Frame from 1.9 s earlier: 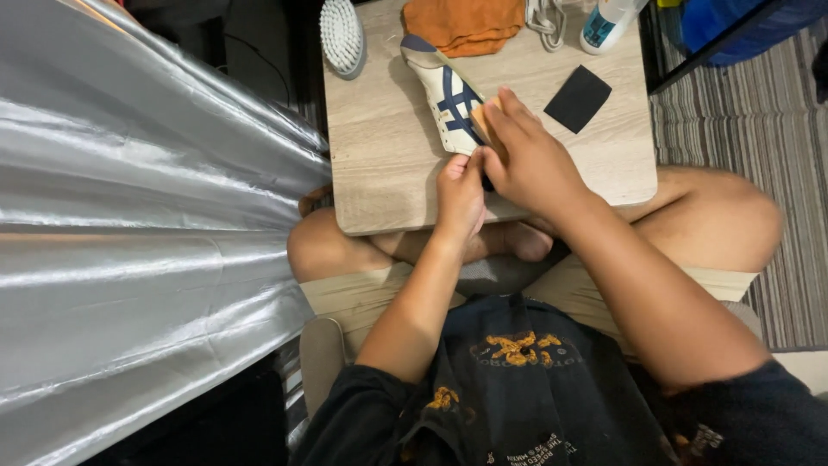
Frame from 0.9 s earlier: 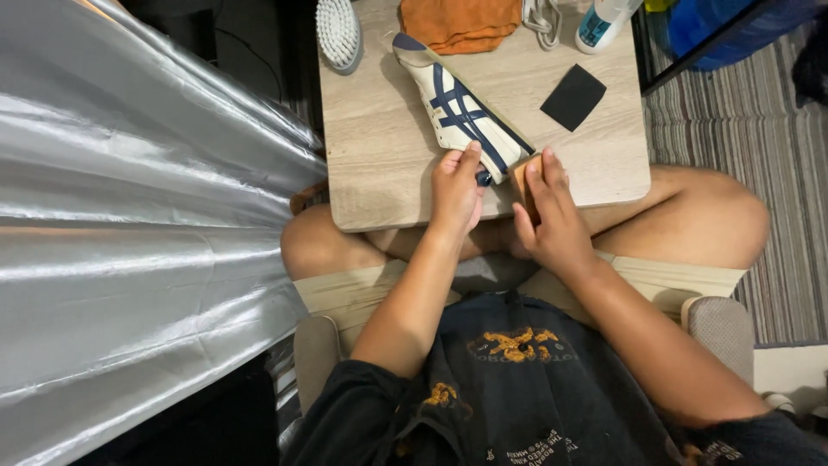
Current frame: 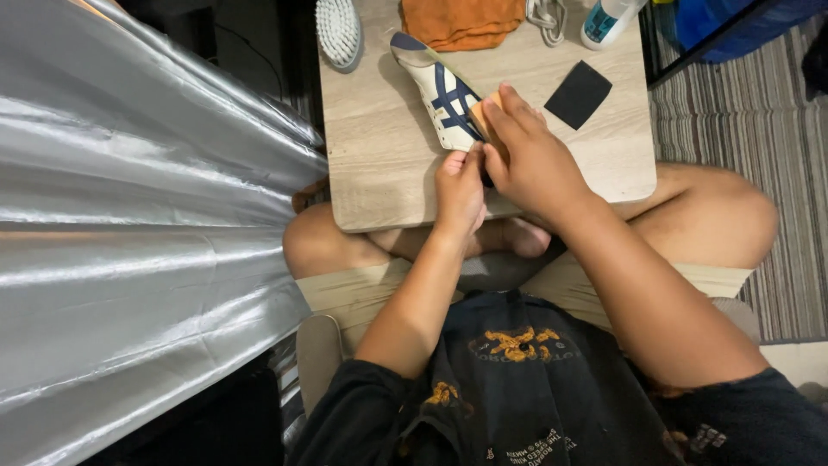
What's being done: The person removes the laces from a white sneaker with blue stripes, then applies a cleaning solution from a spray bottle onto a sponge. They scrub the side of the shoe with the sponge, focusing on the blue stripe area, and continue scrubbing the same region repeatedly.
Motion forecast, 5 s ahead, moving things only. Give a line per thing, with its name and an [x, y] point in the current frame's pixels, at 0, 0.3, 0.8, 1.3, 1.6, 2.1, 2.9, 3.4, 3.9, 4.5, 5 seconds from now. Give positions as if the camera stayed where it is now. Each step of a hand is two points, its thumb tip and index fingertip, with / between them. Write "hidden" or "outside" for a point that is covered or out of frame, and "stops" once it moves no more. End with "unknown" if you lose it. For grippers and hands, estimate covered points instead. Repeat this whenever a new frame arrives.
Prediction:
tan scrubbing sponge block: [492, 119] [531, 170] [512, 147] [494, 120] [528, 158] [518, 144] [511, 139] [536, 171] [491, 120] [511, 145] [527, 154]
right hand: [489, 148]/[488, 100] [522, 198]/[524, 155] [500, 170]/[505, 128] [493, 146]/[490, 98] [520, 184]/[521, 142] [505, 167]/[508, 124] [501, 167]/[502, 123] [524, 195]/[531, 153] [487, 147]/[487, 102] [505, 177]/[504, 133] [516, 178]/[522, 135]

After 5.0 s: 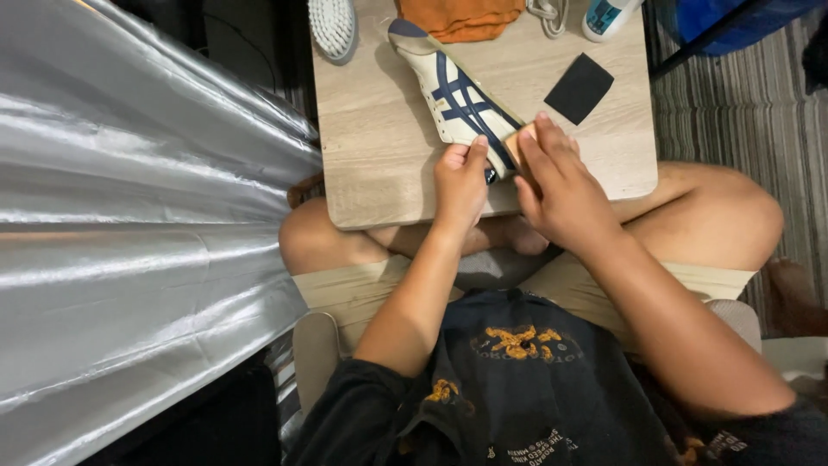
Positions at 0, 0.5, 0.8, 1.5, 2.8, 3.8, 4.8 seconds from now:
tan scrubbing sponge block: [527, 149] [480, 91] [509, 137] [521, 148] [519, 145] [533, 161] [486, 81]
right hand: [515, 174]/[521, 130] [478, 123]/[480, 72] [498, 167]/[502, 121] [506, 172]/[515, 130] [505, 171]/[512, 128] [518, 188]/[527, 145] [482, 106]/[489, 55]

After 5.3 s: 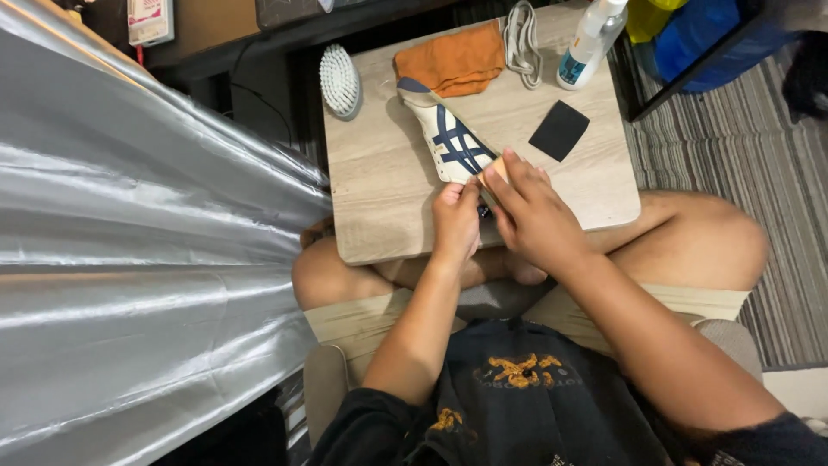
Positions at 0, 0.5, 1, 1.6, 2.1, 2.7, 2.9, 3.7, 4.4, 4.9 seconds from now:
tan scrubbing sponge block: [499, 179] [519, 194] [473, 126] [519, 196] [497, 173] [488, 158] [519, 194] [471, 131] [525, 209] [481, 142]
right hand: [492, 207]/[483, 169] [507, 221]/[506, 183] [470, 151]/[470, 113] [511, 225]/[508, 186] [487, 199]/[487, 159] [484, 185]/[481, 144] [510, 219]/[508, 180] [464, 156]/[467, 116] [515, 233]/[517, 193] [474, 164]/[478, 124]

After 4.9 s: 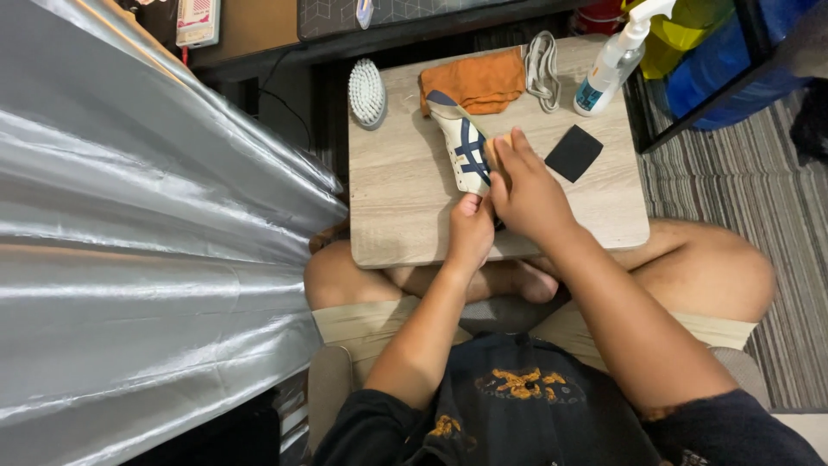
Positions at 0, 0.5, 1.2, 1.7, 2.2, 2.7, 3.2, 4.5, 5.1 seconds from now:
tan scrubbing sponge block: [501, 157] [514, 187] [516, 190] [498, 165] [532, 216] [500, 167] [534, 227] [541, 238] [511, 165]
right hand: [492, 177]/[499, 139] [504, 215]/[506, 175] [504, 215]/[507, 176] [492, 193]/[495, 152] [522, 243]/[524, 203] [491, 192]/[496, 152] [524, 252]/[528, 213] [525, 257]/[536, 223] [498, 181]/[509, 147]

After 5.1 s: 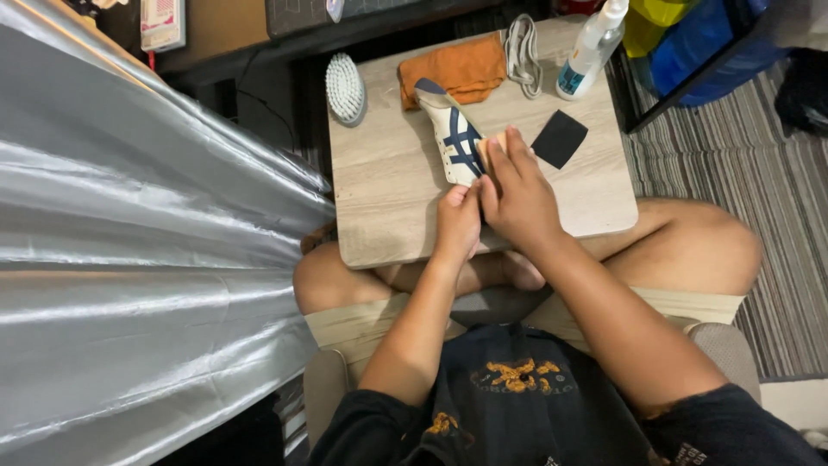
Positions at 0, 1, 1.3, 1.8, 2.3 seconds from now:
tan scrubbing sponge block: [494, 155] [507, 189] [473, 140] [507, 191] [504, 186]
right hand: [482, 172]/[492, 137] [498, 215]/[498, 177] [470, 163]/[471, 124] [499, 219]/[493, 181] [493, 212]/[493, 173]

